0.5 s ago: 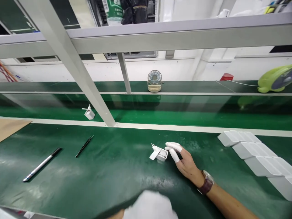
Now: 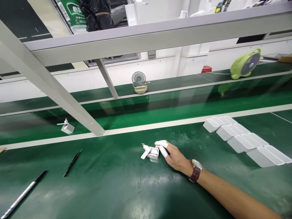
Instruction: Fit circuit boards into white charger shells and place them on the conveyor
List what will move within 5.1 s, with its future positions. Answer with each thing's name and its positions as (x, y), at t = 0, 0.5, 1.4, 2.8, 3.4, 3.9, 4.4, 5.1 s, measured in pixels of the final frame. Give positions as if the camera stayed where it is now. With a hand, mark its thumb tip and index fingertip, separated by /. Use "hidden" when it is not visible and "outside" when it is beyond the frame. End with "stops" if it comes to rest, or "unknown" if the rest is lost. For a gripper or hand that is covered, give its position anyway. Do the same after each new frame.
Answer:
white charger shell: (154, 154) (153, 154) (153, 153) (153, 151) (151, 156) (141, 139) (121, 120) (63, 125)
circuit board with white plug cap: (147, 150) (147, 150) (148, 150) (147, 153) (145, 156) (134, 140) (116, 118) (64, 124)
right hand: (163, 149)/(155, 143) (157, 158)/(153, 149) (157, 159)/(154, 151) (158, 156)/(157, 148) (162, 158)/(157, 153) (160, 157)/(156, 145) (161, 159)/(154, 151) (156, 155)/(154, 152)

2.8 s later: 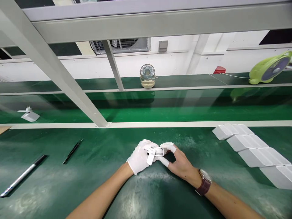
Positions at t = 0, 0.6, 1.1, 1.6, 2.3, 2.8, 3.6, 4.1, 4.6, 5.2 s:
white charger shell: (158, 153) (153, 160) (148, 141) (127, 114) (58, 107) stops
circuit board with white plug cap: (151, 153) (144, 162) (140, 142) (122, 111) (53, 97) stops
white charger shell: hidden hidden hidden hidden hidden hidden (165, 128) (143, 128) (142, 131) (152, 139)
left hand: (160, 156)/(160, 152) (163, 162)/(159, 150) (146, 137)/(142, 136) (126, 118)/(125, 117) (179, 132)/(177, 131) (266, 177)/(270, 165) (167, 133)/(167, 135) (145, 132)/(145, 135) (146, 138)/(147, 141) (152, 147)/(151, 133)
right hand: (162, 157)/(161, 148) (165, 160)/(160, 153) (163, 158)/(160, 145) (164, 160)/(158, 151) (158, 155)/(157, 152) (159, 155)/(158, 152) (159, 157)/(158, 154) (160, 162)/(155, 159) (161, 132)/(155, 126) (164, 151)/(157, 142)

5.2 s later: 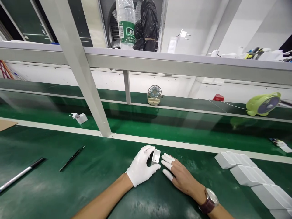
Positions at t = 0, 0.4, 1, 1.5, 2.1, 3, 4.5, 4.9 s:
white charger shell: (156, 156) (156, 160) (156, 162) (156, 162) (154, 158) stops
circuit board with white plug cap: (280, 144) (280, 144) (280, 144) (280, 144) (280, 144) (280, 144) (280, 144) (200, 132)
left hand: (155, 165)/(156, 149) (158, 170)/(159, 155) (157, 170)/(158, 159) (157, 170)/(157, 158) (155, 167)/(155, 150) (152, 165)/(153, 148) (146, 144)/(150, 143) (147, 143)/(149, 144)
right hand: (167, 171)/(161, 160) (167, 172)/(161, 159) (168, 170)/(163, 159) (168, 170)/(163, 159) (168, 170)/(163, 160) (168, 169)/(162, 159) (173, 159)/(169, 153) (192, 137)/(200, 131)

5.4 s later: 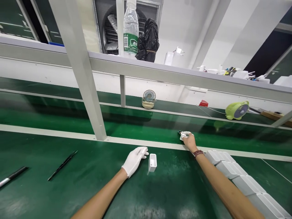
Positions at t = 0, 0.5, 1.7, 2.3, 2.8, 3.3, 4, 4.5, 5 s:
white charger shell: (152, 162) (152, 162) (155, 167) (157, 170) stops
circuit board with white plug cap: (183, 135) (176, 164) (198, 158) (185, 157) (183, 157) (184, 156) (183, 157) (180, 159) (181, 159)
left hand: (146, 148)/(148, 150) (150, 151)/(150, 150) (157, 175)/(159, 156) (161, 177)/(161, 158) (160, 180)/(163, 161) (162, 178)/(163, 161) (161, 177)/(164, 162) (168, 178)/(166, 172) (165, 179)/(166, 168)
right hand: (180, 132)/(182, 130) (179, 176)/(176, 165) (179, 174)/(177, 161) (175, 182)/(173, 167) (174, 183)/(173, 166) (175, 181)/(172, 166) (173, 181)/(171, 163) (174, 182)/(173, 166) (172, 183)/(171, 164)

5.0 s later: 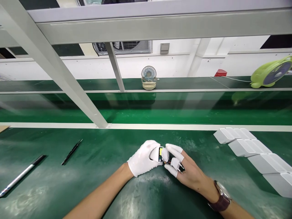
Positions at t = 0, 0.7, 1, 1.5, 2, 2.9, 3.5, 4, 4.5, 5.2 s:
right hand: (170, 165)/(168, 148) (173, 165)/(168, 151) (173, 165)/(168, 151) (174, 166)/(171, 151) (174, 167)/(170, 153) (172, 167)/(168, 153) (174, 168)/(169, 153) (173, 167)/(167, 154) (172, 167)/(168, 154) (172, 165)/(168, 151)

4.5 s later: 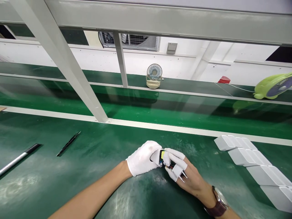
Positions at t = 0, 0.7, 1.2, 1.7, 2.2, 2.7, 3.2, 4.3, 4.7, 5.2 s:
white charger shell: (156, 157) (157, 156) (159, 152) (161, 153) (160, 155) (158, 157) (158, 156) (158, 154) stops
circuit board with white plug cap: (166, 159) (166, 157) (161, 157) (158, 149) (158, 147) (157, 151) (155, 149) (152, 152) stops
left hand: (159, 163)/(162, 149) (160, 163)/(163, 148) (161, 157)/(162, 147) unknown
right hand: (172, 169)/(170, 156) (172, 168)/(170, 153) (176, 164)/(173, 149) (170, 163)/(164, 152) (166, 164)/(161, 153) (164, 164)/(157, 156) (164, 162)/(158, 154) (162, 160)/(159, 149) (161, 161)/(157, 148) (161, 161)/(160, 149)

